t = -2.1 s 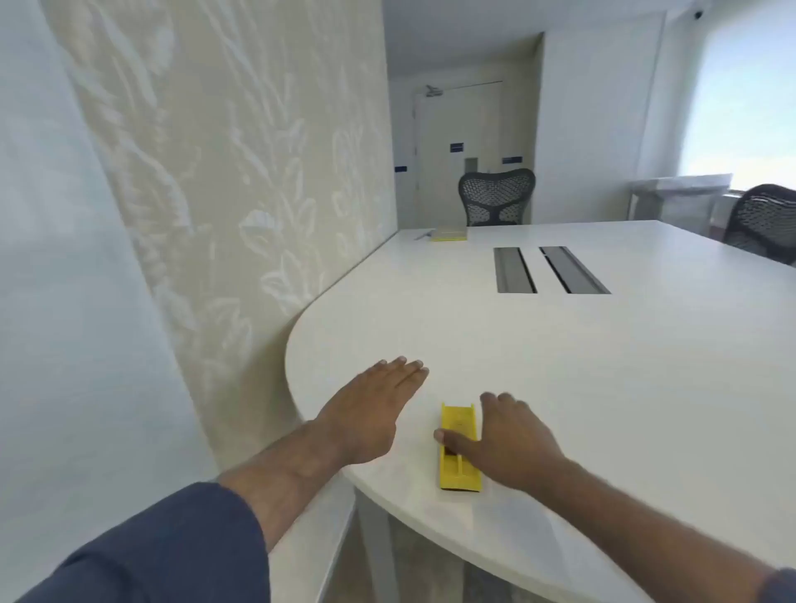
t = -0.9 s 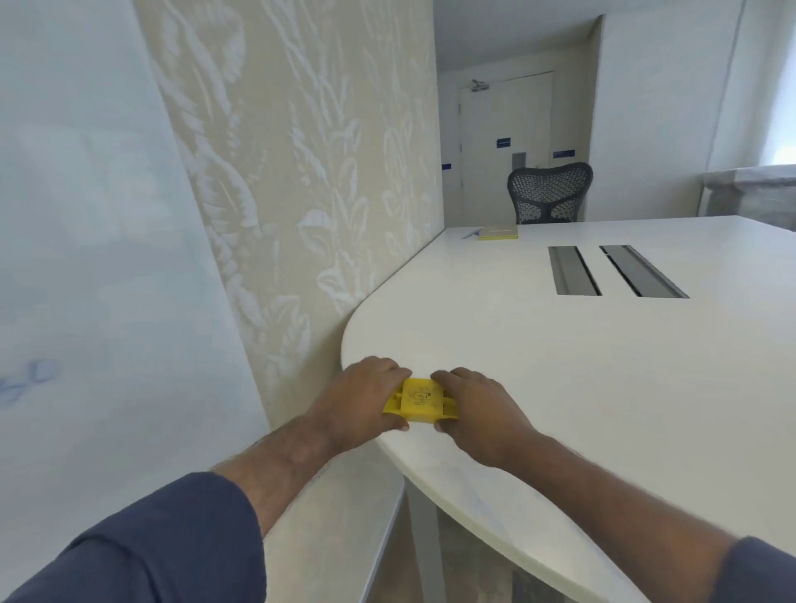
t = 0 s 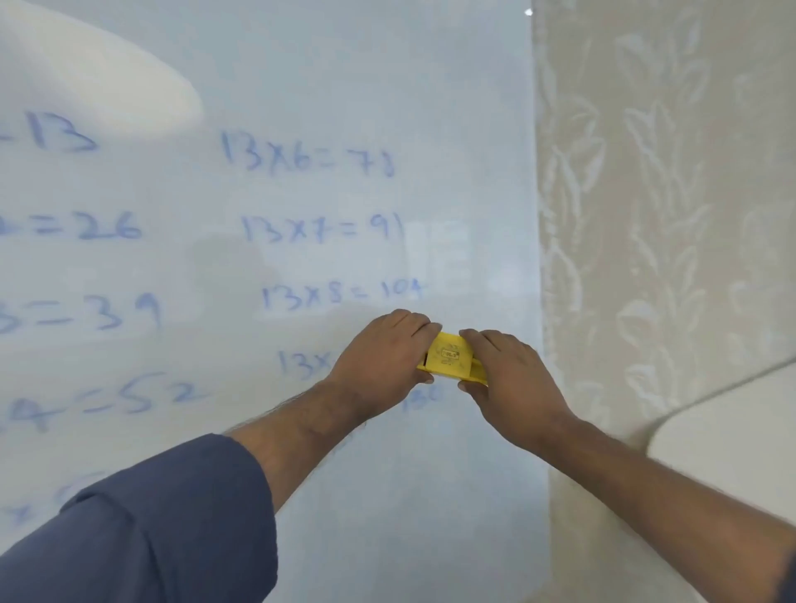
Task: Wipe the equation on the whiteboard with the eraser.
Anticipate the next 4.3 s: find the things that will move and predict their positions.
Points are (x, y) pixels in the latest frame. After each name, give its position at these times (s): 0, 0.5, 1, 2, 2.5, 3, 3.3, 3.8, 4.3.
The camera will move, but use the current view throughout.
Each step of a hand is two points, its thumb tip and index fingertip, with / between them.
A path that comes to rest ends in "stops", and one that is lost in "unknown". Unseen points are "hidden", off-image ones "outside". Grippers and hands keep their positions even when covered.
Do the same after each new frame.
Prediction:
yellow whiteboard eraser: (450, 356) (265, 294) (99, 226) outside outside outside outside outside outside
left hand: (428, 369)/(429, 319) (236, 326)/(234, 267) (74, 270)/(46, 178) outside outside outside outside outside outside
right hand: (458, 379)/(456, 330) (271, 328)/(277, 265) (99, 252)/(92, 186) outside outside outside outside outside outside

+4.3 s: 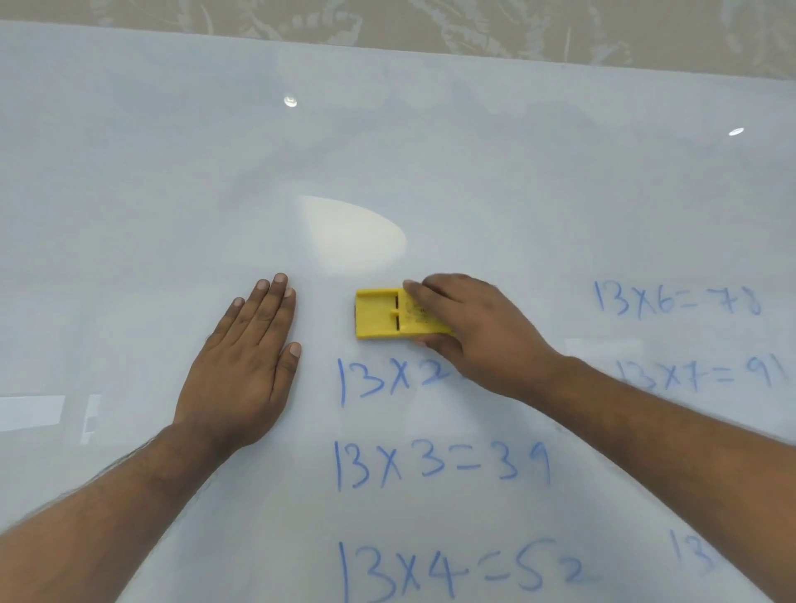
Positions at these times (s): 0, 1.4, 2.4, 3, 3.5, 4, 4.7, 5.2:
yellow whiteboard eraser: (414, 312) (477, 327) (390, 388) (404, 380) (397, 408) (381, 400) (413, 407) (439, 392)
left hand: (288, 343)/(282, 291) (286, 346)/(273, 293) (278, 360)/(267, 306) (279, 373)/(272, 318) (277, 375)/(268, 319) (273, 382)/(262, 326) (271, 388)/(259, 332) (313, 367)/(303, 313)
right hand: (423, 335)/(416, 284) (481, 351)/(471, 299) (402, 408)/(380, 355) (414, 399)/(396, 343) (412, 425)/(392, 368) (391, 420)/(377, 363) (431, 422)/(411, 366) (450, 415)/(429, 361)

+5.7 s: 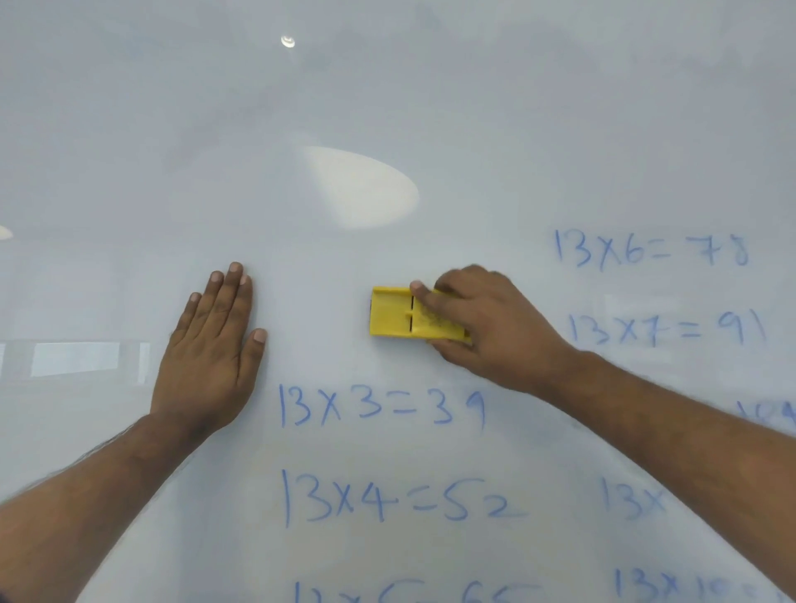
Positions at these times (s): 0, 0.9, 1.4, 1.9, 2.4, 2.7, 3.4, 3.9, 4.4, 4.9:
yellow whiteboard eraser: (427, 315) (477, 343) (364, 316) (335, 370) (327, 420) (321, 381) (316, 403) (361, 379) (429, 386) (472, 431)
left hand: (254, 329)/(238, 277) (251, 345)/(240, 291) (243, 348)/(232, 297) (237, 371)/(226, 319) (235, 385)/(225, 333) (234, 394)/(224, 341) (230, 414)/(217, 361) (228, 423)/(216, 370) (230, 432)/(219, 378) (232, 443)/(217, 388)
right hand: (439, 343)/(422, 288) (484, 371)/(476, 315) (361, 343)/(363, 284) (336, 391)/(334, 338) (336, 430)/(322, 381) (323, 404)/(320, 351) (322, 428)/(314, 377) (363, 402)/(359, 348) (428, 405)/(426, 353) (471, 452)/(469, 398)

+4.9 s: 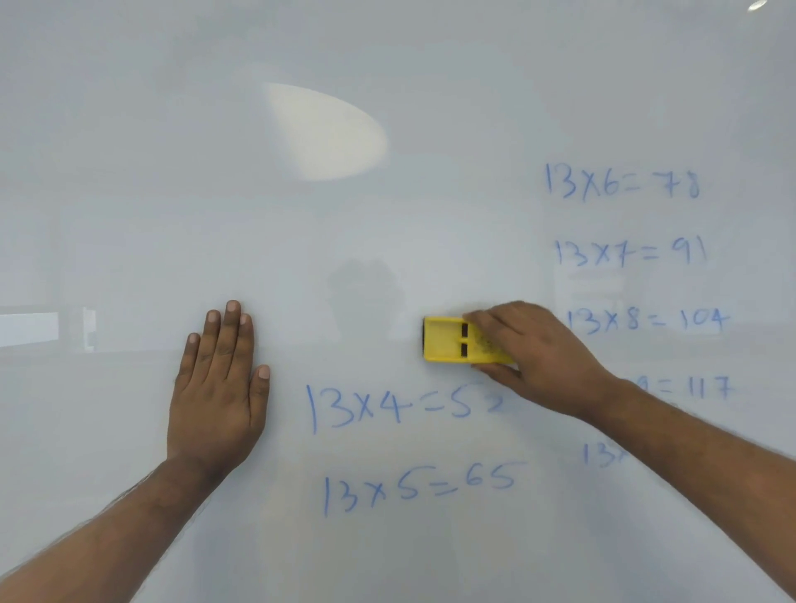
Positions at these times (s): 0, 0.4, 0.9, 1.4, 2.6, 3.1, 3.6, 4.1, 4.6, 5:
yellow whiteboard eraser: (476, 341) (473, 333) (508, 351) (378, 383) (373, 425) (340, 430) (406, 370) (478, 389) (486, 416) (518, 432)
left hand: (255, 365)/(235, 316) (257, 370)/(236, 320) (269, 372)/(247, 318) (267, 371)/(252, 323) (261, 392)/(246, 342) (261, 395)/(245, 346) (259, 402)/(243, 353) (261, 406)/(243, 357) (265, 415)/(248, 367) (272, 406)/(254, 355)
right hand: (476, 358)/(473, 314) (472, 354)/(472, 309) (501, 373)/(493, 314) (381, 400)/(368, 351) (385, 435)/(355, 391) (355, 445)/(332, 396) (406, 382)/(398, 334) (473, 401)/(472, 355) (483, 432)/(477, 386) (510, 452)/(513, 403)

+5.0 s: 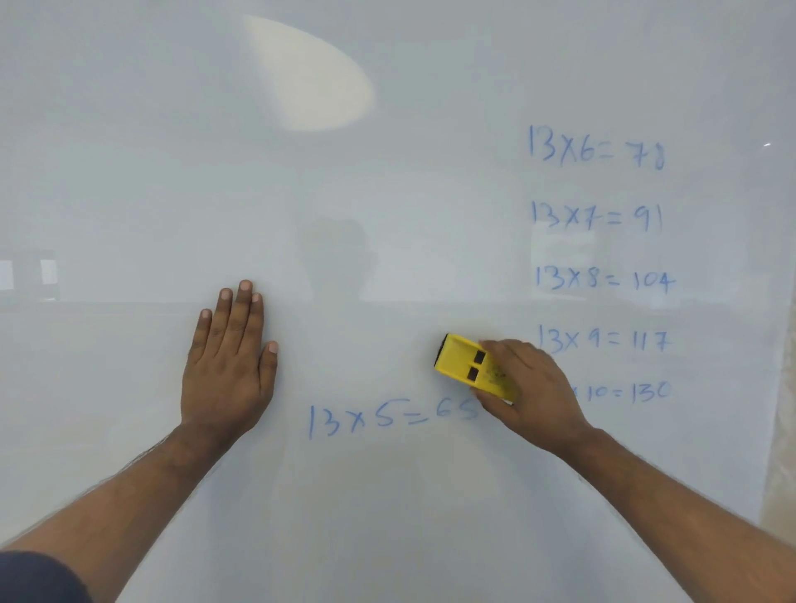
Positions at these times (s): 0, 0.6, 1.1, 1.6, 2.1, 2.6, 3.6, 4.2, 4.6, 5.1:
yellow whiteboard eraser: (485, 369) (478, 373) (431, 387) (459, 376) (439, 395) (373, 383) (338, 406) (330, 383) (343, 406) (456, 385)
left hand: (263, 340)/(245, 293) (266, 344)/(247, 298) (266, 343)/(247, 297) (268, 344)/(249, 297) (266, 347)/(249, 300) (267, 348)/(250, 302) (264, 358)/(253, 310) (261, 361)/(252, 314) (256, 364)/(250, 317) (258, 367)/(251, 320)
right hand: (477, 386)/(482, 345) (462, 376)/(475, 338) (415, 394)/(428, 354) (440, 376)/(459, 340) (424, 398)/(432, 357) (354, 386)/(369, 346) (322, 410)/(333, 370) (306, 377)/(338, 344) (323, 412)/(336, 372) (439, 385)/(459, 348)

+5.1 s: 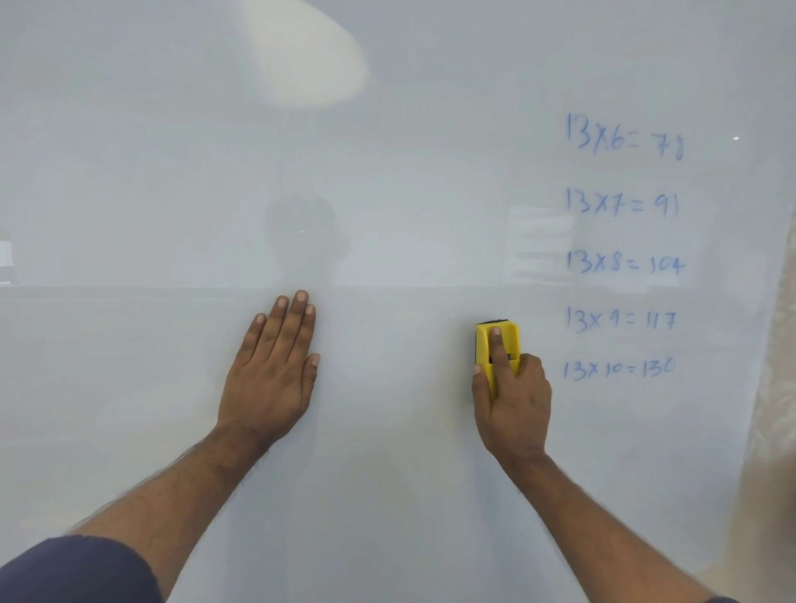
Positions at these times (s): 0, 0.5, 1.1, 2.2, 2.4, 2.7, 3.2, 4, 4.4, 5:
yellow whiteboard eraser: (500, 363) (535, 330) (631, 232) (591, 132) (604, 153) (611, 193) (631, 153) (666, 155) (669, 185) (693, 183)
left hand: (307, 349)/(299, 302) (346, 317)/(330, 266) (475, 199)/(460, 144) (530, 147)/(519, 97) (532, 147)/(519, 97) (531, 154)/(519, 106) (526, 154)/(517, 106) (523, 164)/(513, 115) (526, 169)/(511, 122) (525, 174)/(513, 128)
right hand: (484, 363)/(501, 328) (518, 336)/(529, 293) (612, 236)/(628, 192) (578, 132)/(591, 92) (585, 160)/(599, 121) (592, 200)/(602, 163) (613, 159)/(626, 120) (649, 163)/(664, 126) (653, 192)/(665, 156) (679, 178)/(694, 146)

